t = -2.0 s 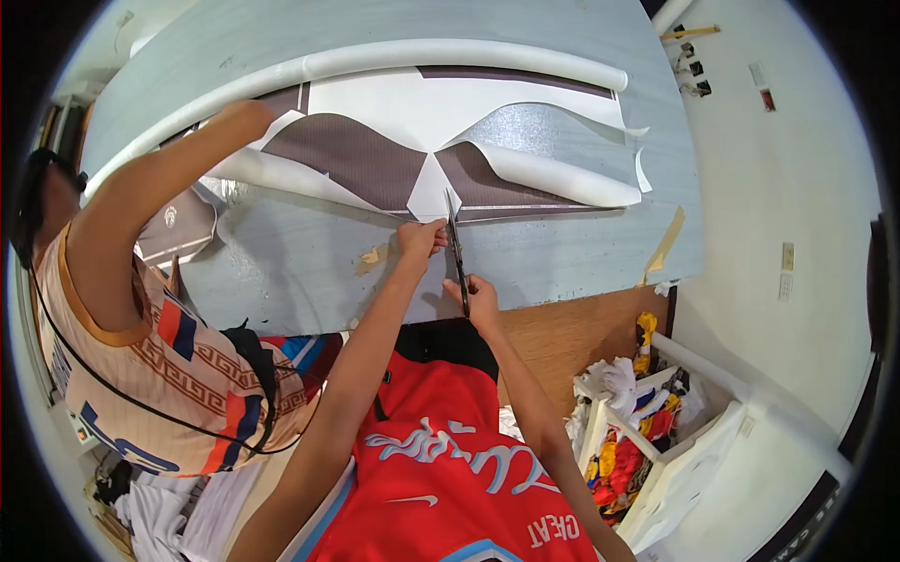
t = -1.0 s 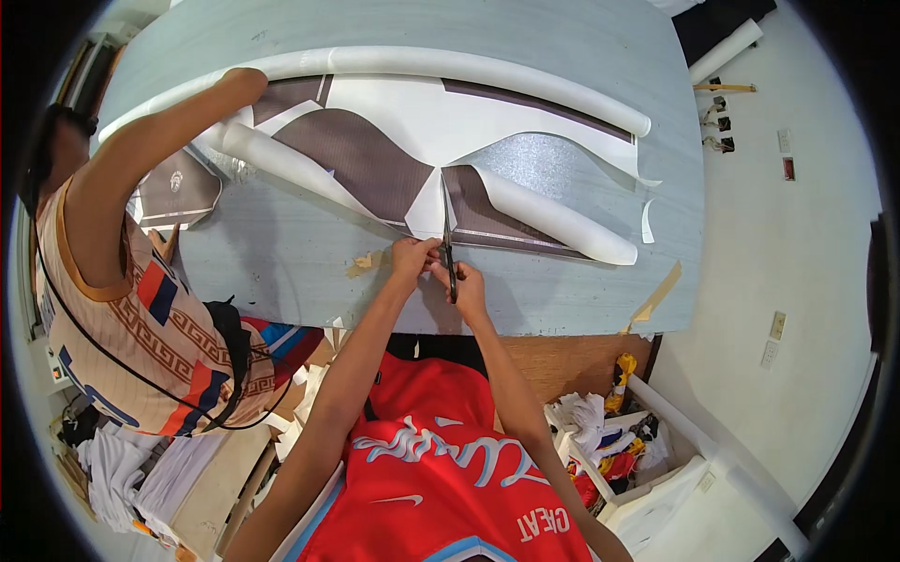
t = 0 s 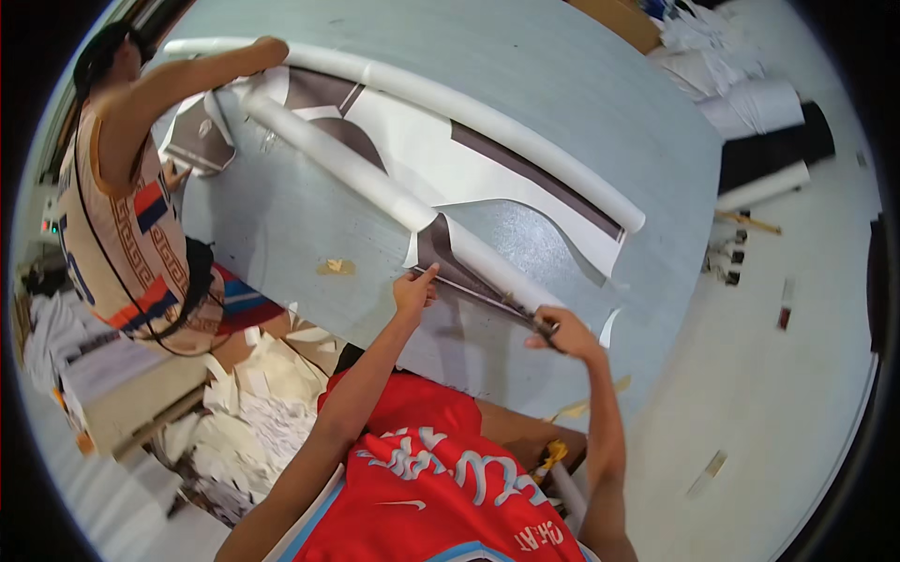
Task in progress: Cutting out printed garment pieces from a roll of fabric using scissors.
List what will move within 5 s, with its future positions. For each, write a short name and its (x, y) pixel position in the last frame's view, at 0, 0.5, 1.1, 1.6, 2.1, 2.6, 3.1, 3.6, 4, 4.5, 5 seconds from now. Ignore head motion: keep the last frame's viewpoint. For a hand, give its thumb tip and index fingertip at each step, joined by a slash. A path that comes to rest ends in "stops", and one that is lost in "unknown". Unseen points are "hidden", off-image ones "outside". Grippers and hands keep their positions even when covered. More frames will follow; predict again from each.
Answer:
large black-handled scissors: (517, 308) (496, 219) (485, 200) (461, 193) (466, 193) (514, 238) (518, 249) stops
brown printed garment piece with white back: (492, 275) (482, 277) (482, 277) (482, 277) (482, 277) (494, 265) (481, 260) (478, 273) (477, 279) (472, 285) (459, 274)
left hand: (430, 265)/(425, 276) (428, 270)/(407, 254) (399, 257)/(393, 227) (401, 265)/(391, 236) (400, 263)/(388, 233) (430, 276)/(422, 282) (412, 259)/(398, 254) (401, 227)/(408, 213) (407, 246)/(409, 221) (413, 253)/(409, 222) (414, 264)/(411, 220)
right hand: (515, 341)/(533, 332) (523, 239)/(541, 229) (514, 216)/(527, 205) (493, 203)/(502, 186) (502, 206)/(509, 186) (536, 264)/(540, 249) (511, 291)/(525, 264) (517, 299)/(532, 289) (521, 304)/(536, 293) (515, 302)/(527, 294) (417, 225)/(427, 223)

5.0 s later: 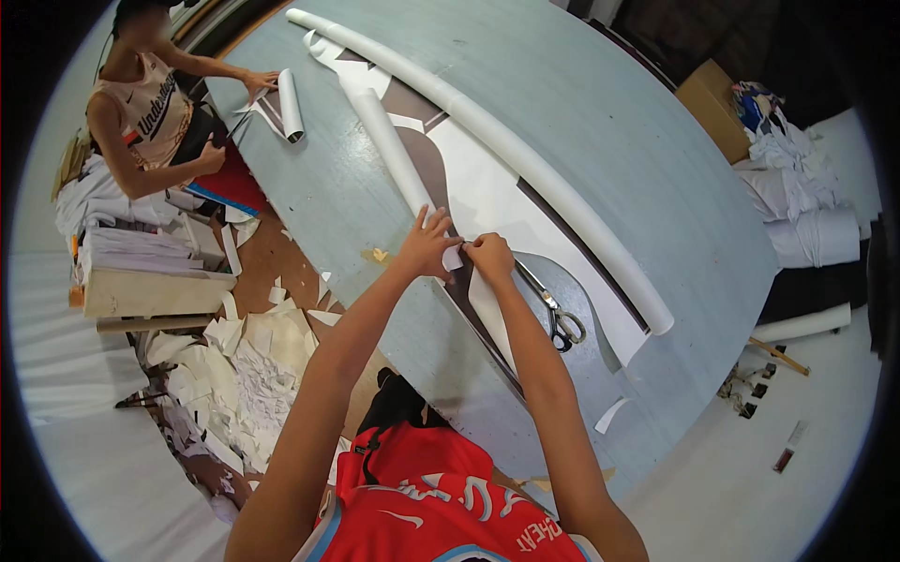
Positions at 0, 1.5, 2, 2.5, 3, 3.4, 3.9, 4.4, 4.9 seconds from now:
brown printed garment piece with white back: (487, 312) (538, 555) outside outside outside outside stops
left hand: (446, 280)/(459, 238) outside outside outside outside outside outside outside outside
right hand: (464, 245)/(474, 248) outside outside outside outside outside outside outside outside

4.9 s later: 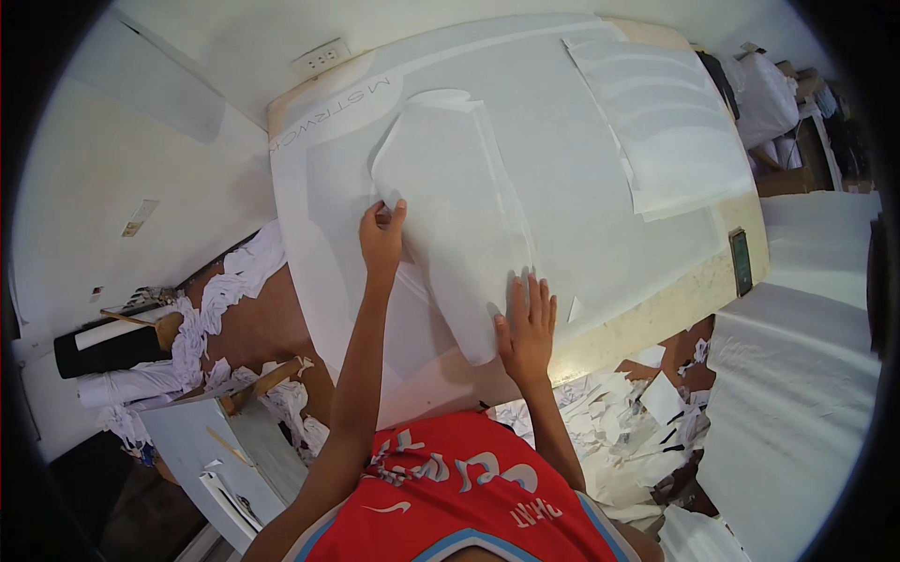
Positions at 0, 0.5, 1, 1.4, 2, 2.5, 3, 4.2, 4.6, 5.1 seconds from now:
left hand: (401, 202)/(385, 202) (394, 217)/(371, 208) (414, 215)/(377, 199) (430, 213)/(400, 189) (487, 143)/(462, 108) (470, 138)/(459, 106) (469, 136)/(461, 104) (470, 134)/(453, 97) (398, 157)/(377, 126) (328, 418)/(310, 404)
right hand: (504, 317)/(525, 284) (507, 314)/(523, 282) (476, 331)/(485, 296) (477, 309)/(488, 270) (475, 318)/(487, 277) (475, 313)/(488, 273) (467, 192)/(492, 161) (453, 293)/(490, 258) (434, 259)/(462, 226) (416, 277)/(432, 236)

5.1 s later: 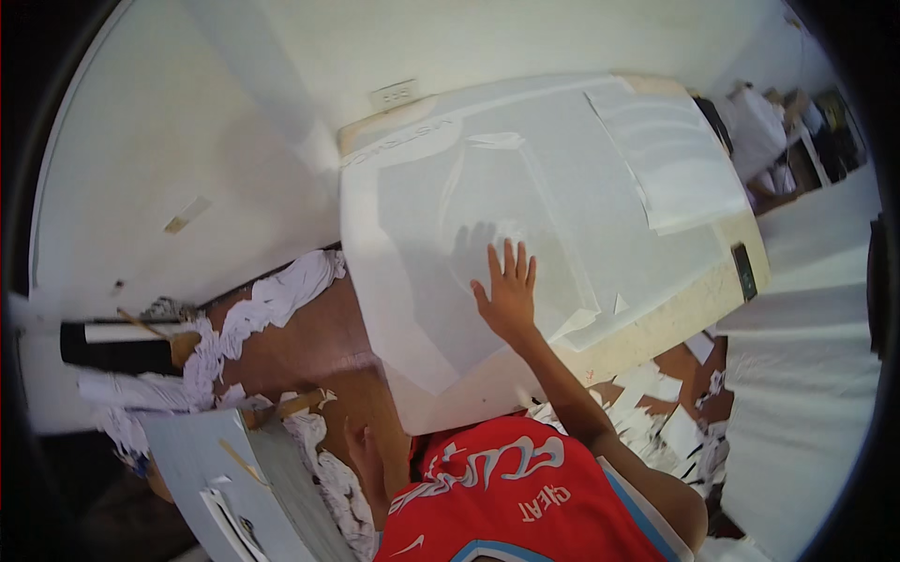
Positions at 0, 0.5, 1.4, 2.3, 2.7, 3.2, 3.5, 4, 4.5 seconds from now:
large black-handled scissors: hidden (250, 536) (250, 536) (250, 536) (250, 536) (250, 536) (255, 532) (252, 527) (291, 529)
long white roll of printed sheet: (225, 527) (225, 527) (225, 527) outside outside outside stops
left hand: (367, 430)/(348, 416) (394, 488)/(391, 480) (295, 536)/(292, 537) outside outside outside outside stops
right hand: (474, 283)/(489, 247) (369, 450)/(365, 430) (251, 508)/(235, 506) (220, 477)/(220, 476) (217, 469)/(216, 468) (228, 504)/(223, 506) (249, 514)/(247, 518) (247, 508)/(244, 513) (309, 529)/(306, 525)

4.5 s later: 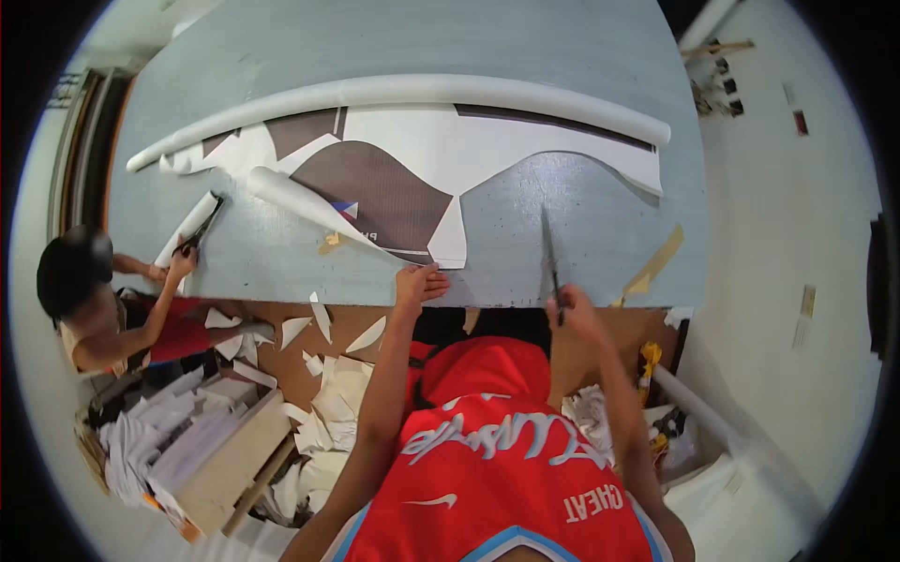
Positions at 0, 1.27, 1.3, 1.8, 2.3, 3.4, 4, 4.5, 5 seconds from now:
large black-handled scissors: (554, 271) (445, 272) (446, 272) (466, 249) (494, 227) (495, 226) (476, 215) (444, 187) (420, 154)
brown garment piece with Philippines flag: (366, 201) (367, 197) (368, 198) (365, 197) (362, 202) (346, 205) (357, 197) stops
left hand: (435, 262)/(436, 269) (439, 268)/(432, 274) (439, 267)/(432, 273) (436, 271)/(435, 280) (438, 267)/(449, 274) (449, 242)/(448, 219) (449, 251)/(450, 222) (454, 252)/(453, 224) (458, 249)/(453, 221)
right hand: (548, 305)/(553, 302) (428, 289)/(434, 306) (429, 286)/(435, 304) (459, 269)/(468, 285) (500, 258)/(528, 257) (511, 260)/(539, 253) (489, 248)/(516, 246) (455, 218)/(479, 217) (443, 180)/(464, 169)

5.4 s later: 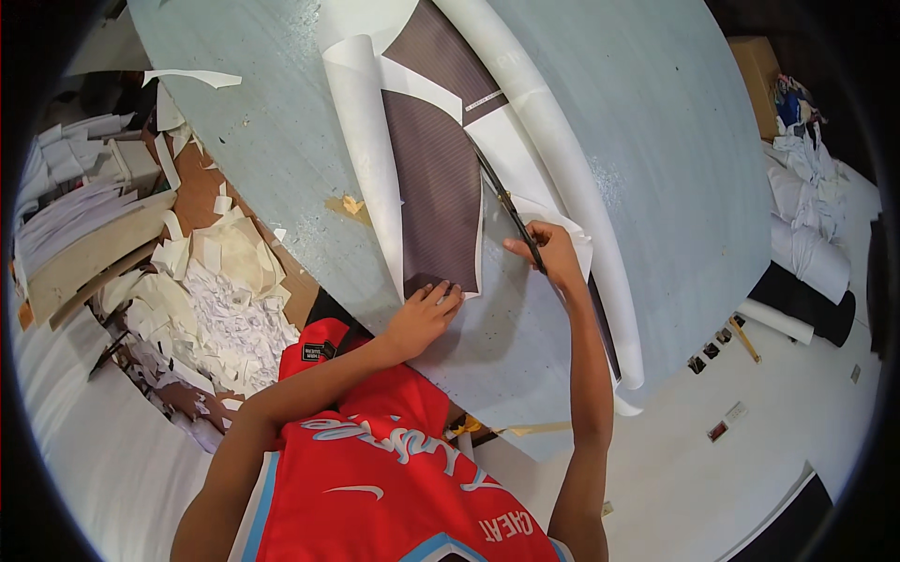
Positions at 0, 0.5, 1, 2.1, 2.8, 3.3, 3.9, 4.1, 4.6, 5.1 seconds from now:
large black-handled scissors: (509, 207) (504, 180) (500, 144) (410, 89) (373, 92) (442, 146) (328, 308) (316, 306) (303, 294) (310, 280)
brown garment piece with Philippines flag: (419, 183) (422, 181) (399, 169) (344, 158) (348, 156) (354, 186) (385, 220) (377, 243) (406, 217) (396, 224)
left hand: (442, 318)/(460, 292) (448, 320)/(462, 294) (419, 190)/(405, 146) (380, 189)/(368, 136) (396, 196)/(372, 137) (387, 213)/(376, 184) (271, 195)/(254, 185) (270, 199)/(257, 170) (321, 178)/(305, 177) (318, 181)/(306, 180)
right hand: (504, 244)/(530, 251) (503, 221)/(531, 225) (514, 183)/(546, 178) (433, 120)/(463, 110) (380, 119)/(406, 122) (431, 207)/(454, 208) (329, 348)/(342, 350) (304, 345)/(322, 349) (290, 322)/(298, 328) (290, 311)/(306, 318)

